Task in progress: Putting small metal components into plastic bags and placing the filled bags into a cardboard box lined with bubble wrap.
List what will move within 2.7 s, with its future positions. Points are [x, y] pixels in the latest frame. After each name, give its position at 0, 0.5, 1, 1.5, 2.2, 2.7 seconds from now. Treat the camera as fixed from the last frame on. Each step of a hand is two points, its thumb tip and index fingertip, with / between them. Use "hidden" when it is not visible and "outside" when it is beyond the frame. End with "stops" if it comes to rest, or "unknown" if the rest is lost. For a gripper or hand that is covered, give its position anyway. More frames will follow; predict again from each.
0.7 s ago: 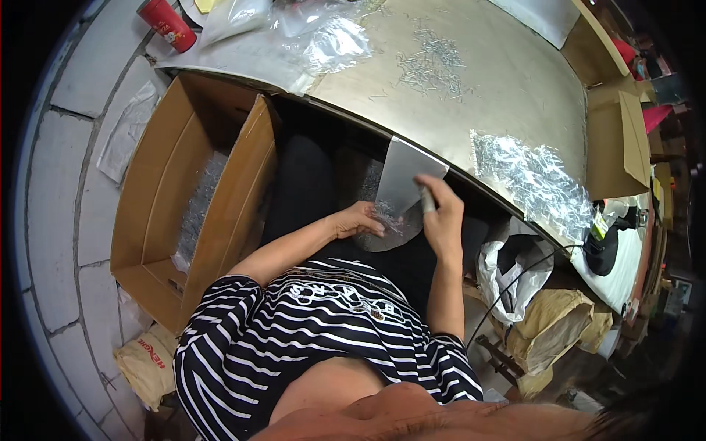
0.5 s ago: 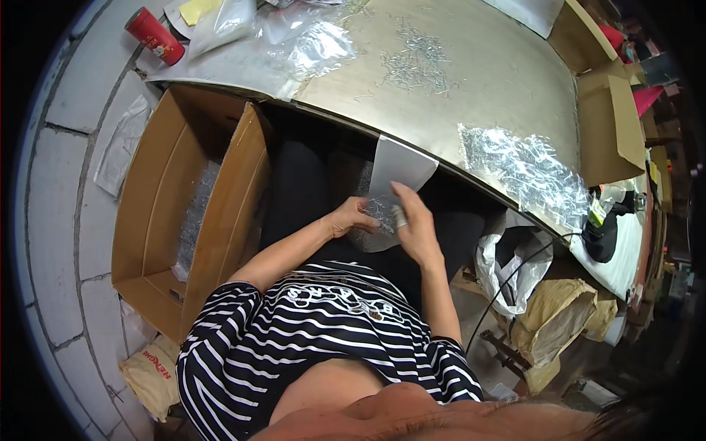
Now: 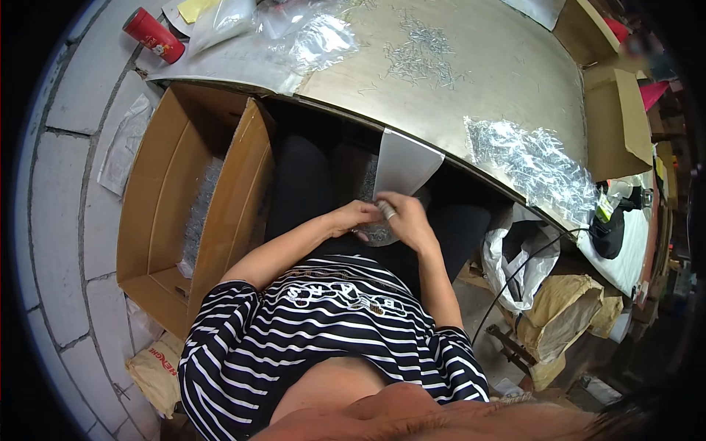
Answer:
small clear plastic bag of metal pins: [376, 226] [375, 209] [480, 145] hidden hidden hidden
bunch of small metal pins: [417, 66] [417, 66] [417, 66] [417, 66] [421, 95] [428, 97]
left hand: [381, 219]/[385, 220] [377, 184]/[389, 196] [368, 192]/[379, 192] [347, 115]/[346, 98] [350, 109]/[352, 105] [337, 46]/[339, 45]
right hand: [386, 207]/[379, 199] [389, 199]/[389, 191] [472, 143]/[488, 131] [464, 111]/[482, 94] [424, 104]/[427, 85] [393, 142]/[391, 125]

